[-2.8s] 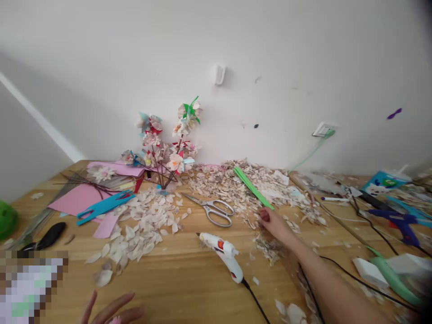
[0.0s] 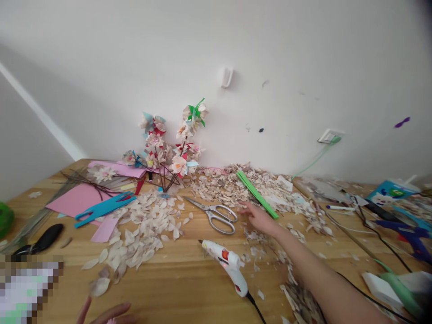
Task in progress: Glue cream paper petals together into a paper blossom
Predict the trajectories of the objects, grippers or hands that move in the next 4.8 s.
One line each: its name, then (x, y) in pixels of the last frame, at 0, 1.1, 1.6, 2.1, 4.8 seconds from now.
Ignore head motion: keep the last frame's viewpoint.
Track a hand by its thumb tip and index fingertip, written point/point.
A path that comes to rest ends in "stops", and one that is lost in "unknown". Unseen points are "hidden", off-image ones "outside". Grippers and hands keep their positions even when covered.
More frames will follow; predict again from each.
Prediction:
white hot glue gun: (226, 258) (226, 258) (226, 258) (226, 258) (232, 243)
bunch of cream paper scraps: hidden (318, 321) outside outside hidden
right hand: (254, 218)/(240, 204) (295, 282)/(275, 277) unknown

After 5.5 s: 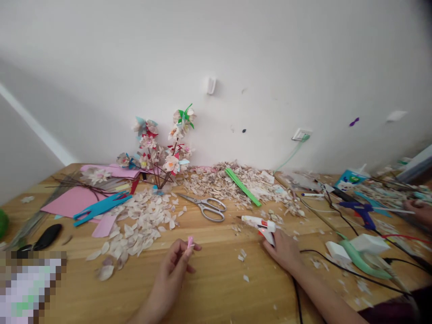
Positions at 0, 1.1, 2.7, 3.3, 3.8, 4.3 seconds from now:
small rolled pink paper piece: (190, 243) (155, 218) (112, 210) (113, 206) (128, 209) (131, 210)
pile of cream paper petals: (138, 227) (138, 227) (138, 235) (139, 238) (142, 239) (146, 235)
left hand: (193, 246)/(196, 253) (159, 221)/(163, 226) (118, 207)/(121, 216) (116, 207)/(119, 213) (130, 212)/(132, 216) (133, 215)/(131, 221)
right hand: (267, 238)/(269, 238) (208, 250)/(222, 267) (127, 208)/(133, 196) (136, 215)/(132, 202) (139, 222)/(134, 218) (161, 209)/(162, 203)

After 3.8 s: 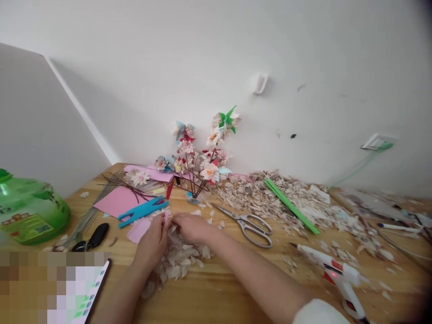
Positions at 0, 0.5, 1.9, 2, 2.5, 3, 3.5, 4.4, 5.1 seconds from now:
small rolled pink paper piece: (167, 217) (170, 218) (243, 314) (243, 322) (234, 310) stops
left hand: (169, 221)/(170, 224) (172, 224)/(170, 230) (238, 321)/outside outside (234, 316)/(241, 323) (190, 262)/(205, 244) (192, 274)/(217, 257) (172, 243)/(177, 222) (209, 261)/(203, 238)
right hand: (176, 231)/(171, 225) (197, 219)/(197, 211) (246, 237)/(252, 260) (264, 230)/(269, 258) (230, 258)/(231, 259) (229, 260)/(218, 253) (217, 271)/(220, 269) (216, 263)/(211, 264) (215, 266)/(214, 266)

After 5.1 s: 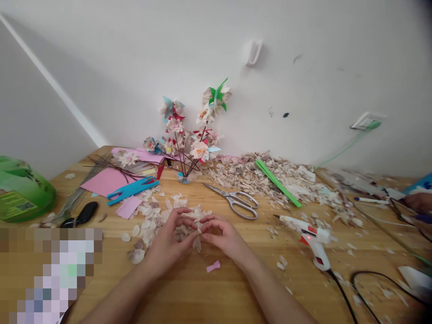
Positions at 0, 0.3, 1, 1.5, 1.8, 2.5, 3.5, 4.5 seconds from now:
white hot glue gun: (310, 232) (310, 232) (310, 232) (310, 232) (310, 232) (310, 232) (310, 232) (304, 224)
single cream paper petal: hidden hidden hidden hidden hidden hidden (196, 234) (191, 223)
left hand: (195, 230)/(190, 211) (197, 235)/(192, 213) (197, 227)/(186, 214) (186, 235)/(193, 220) (186, 247)/(205, 230) (195, 222)/(185, 207) (199, 230)/(188, 213) (195, 223)/(182, 210)
right hand: (201, 235)/(200, 234) (201, 238)/(202, 237) (202, 233)/(201, 231) (206, 225)/(204, 224) (211, 225)/(205, 216) (199, 231)/(198, 228) (208, 231)/(206, 229) (293, 226)/(296, 225)

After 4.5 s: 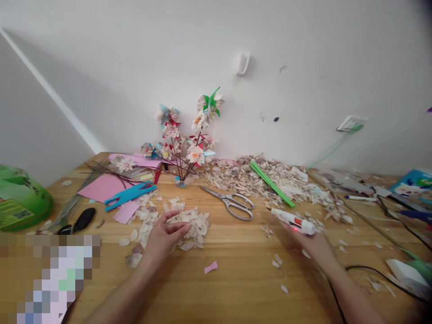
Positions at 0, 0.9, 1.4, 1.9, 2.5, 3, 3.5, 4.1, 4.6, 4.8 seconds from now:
white hot glue gun: (297, 223) (249, 251) (247, 245) (242, 252) stops
single cream paper petal: (188, 225) (189, 226) (189, 229) (196, 232) stops
right hand: (287, 225)/(290, 225) (232, 248)/(235, 249) (231, 243)/(235, 246) (230, 251)/(237, 254) (228, 251)/(236, 256) stops

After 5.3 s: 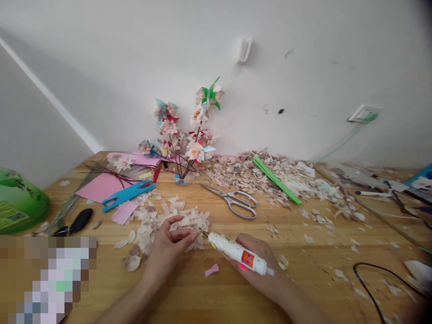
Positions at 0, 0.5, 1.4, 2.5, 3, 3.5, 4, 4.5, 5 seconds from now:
white hot glue gun: (242, 256) (240, 256) (276, 233) stops
small rolled pink paper piece: (212, 270) (212, 270) (212, 270) (212, 270) (211, 255) (218, 237) (212, 246) (211, 246) (217, 237)
single cream paper petal: (198, 232) (198, 233) (196, 231) (197, 234) (199, 236) (206, 244) (207, 246) (207, 247) (213, 237)
left hand: (198, 230)/(183, 218) (198, 232)/(183, 219) (191, 233)/(189, 219) (196, 233)/(187, 217) (199, 237)/(187, 219) (203, 242)/(195, 229) (205, 244)/(196, 229) (205, 245)/(196, 230) (210, 251)/(193, 226)
right hand: (231, 252)/(238, 259) (229, 254)/(236, 260) (267, 241)/(266, 230) (241, 263)/(237, 252) (217, 258)/(213, 262) (219, 241)/(217, 236) (220, 248)/(211, 247) (220, 248)/(210, 247) (214, 245)/(225, 233)

